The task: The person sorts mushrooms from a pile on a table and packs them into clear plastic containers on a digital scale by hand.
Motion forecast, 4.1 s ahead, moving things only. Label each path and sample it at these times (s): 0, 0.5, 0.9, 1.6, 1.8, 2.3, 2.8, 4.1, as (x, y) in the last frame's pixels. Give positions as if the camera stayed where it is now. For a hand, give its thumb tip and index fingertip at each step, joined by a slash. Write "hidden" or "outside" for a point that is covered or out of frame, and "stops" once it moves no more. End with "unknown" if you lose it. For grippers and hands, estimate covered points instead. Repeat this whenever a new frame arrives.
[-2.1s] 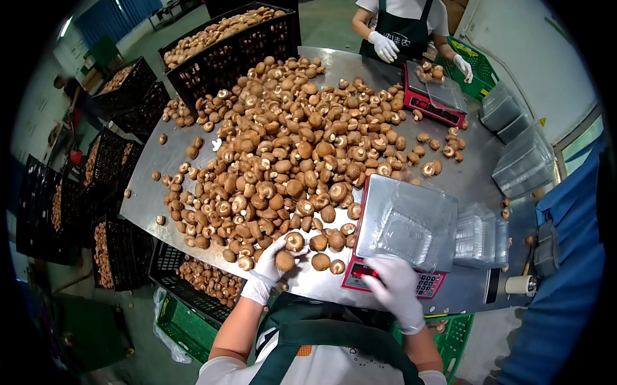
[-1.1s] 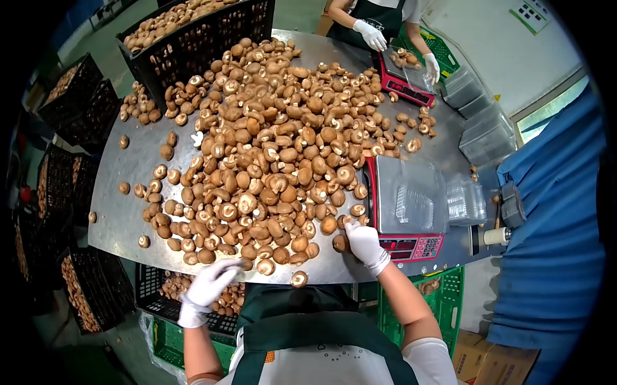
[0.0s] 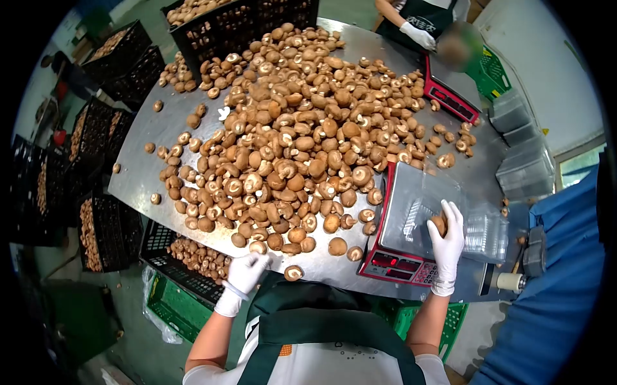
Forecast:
brown mushroom with white stem: (293, 273) (266, 275) hidden hidden hidden hidden hidden hidden
large brown mushroom: hidden hidden (292, 215) (288, 206) (271, 213) (206, 248) hidden hidden
pair of brown mushrooms: hidden hidden hidden (269, 219) (255, 221) (212, 235) hidden hidden
left hand: (266, 257)/(267, 262) (262, 275)/(261, 270) (200, 250)/(195, 241) (242, 206)/(265, 201) (235, 207)/(260, 201) (196, 227)/(220, 223) (155, 243)/(149, 233) (203, 216)/(220, 217)
right hand: (434, 223)/(447, 203) (296, 228)/(295, 196) (286, 228)/(288, 202) (304, 203)/(276, 195) (284, 210)/(267, 200) (209, 252)/(210, 221) (202, 223)/(203, 205) (222, 225)/(221, 194)

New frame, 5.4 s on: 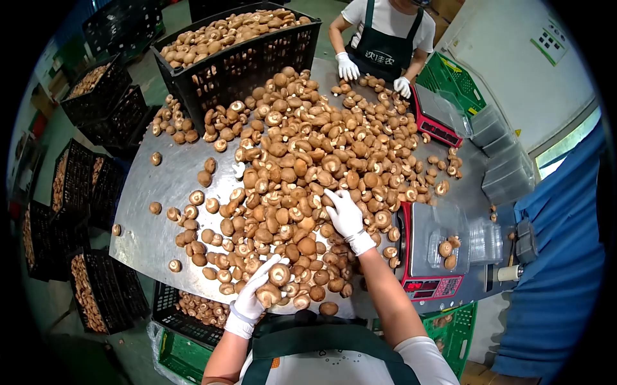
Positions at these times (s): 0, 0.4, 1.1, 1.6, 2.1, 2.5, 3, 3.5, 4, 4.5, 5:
handful of brown mushrooms: (273, 286) (281, 293) (272, 299) (278, 283) (411, 250) (442, 255) stops
pair of brown mushrooms: (329, 201) (347, 240) (309, 246) (346, 246) (446, 250) (456, 252) (459, 261) stops
handful of brown mushrooms: hidden hidden hidden hidden hidden hidden hidden (303, 271) (305, 275) (299, 257) (302, 251)
left hand: (265, 277)/(276, 258) (263, 269)/(288, 267) (246, 278)/(284, 278) (254, 263)/(285, 255) (421, 229)/(434, 234) (459, 255)/(460, 243) (352, 284)/(355, 274) (296, 256)/(306, 245) (297, 252)/(311, 248) (294, 239)/(302, 231) (289, 240)/(301, 230)
right hand: (330, 207)/(329, 191) (350, 232)/(341, 224) (312, 253)/(313, 234) (355, 232)/(339, 233) (466, 245)/(453, 236) (468, 248)/(470, 239) (347, 234)/(345, 225) (327, 257)/(330, 231) (356, 208)/(360, 195) (321, 203)/(321, 191) (356, 180)/(347, 180)

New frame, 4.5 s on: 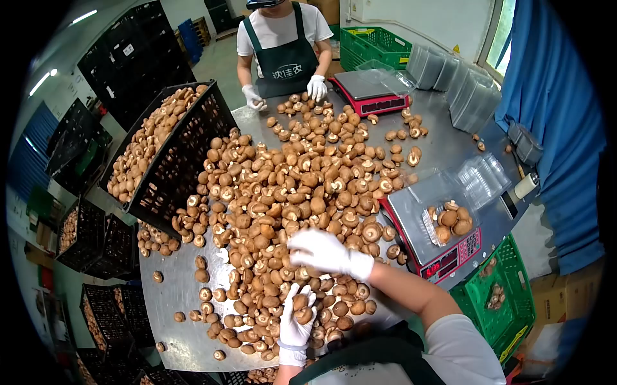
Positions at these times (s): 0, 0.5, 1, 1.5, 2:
handful of brown mushrooms: (302, 309) (300, 306) (340, 293) (436, 207) (406, 259)
brown mushroom: hidden (315, 228) (392, 217) (460, 204) (466, 198)
left hand: (289, 298)/(294, 285) (283, 303)/(291, 287) (332, 289)/(328, 268) (438, 213)/(430, 202) (399, 261)/(396, 253)
right hand: (293, 259)/(290, 245) (316, 216)/(309, 219) (346, 302)/(334, 275) (458, 210)/(456, 188) (481, 182)/(476, 175)

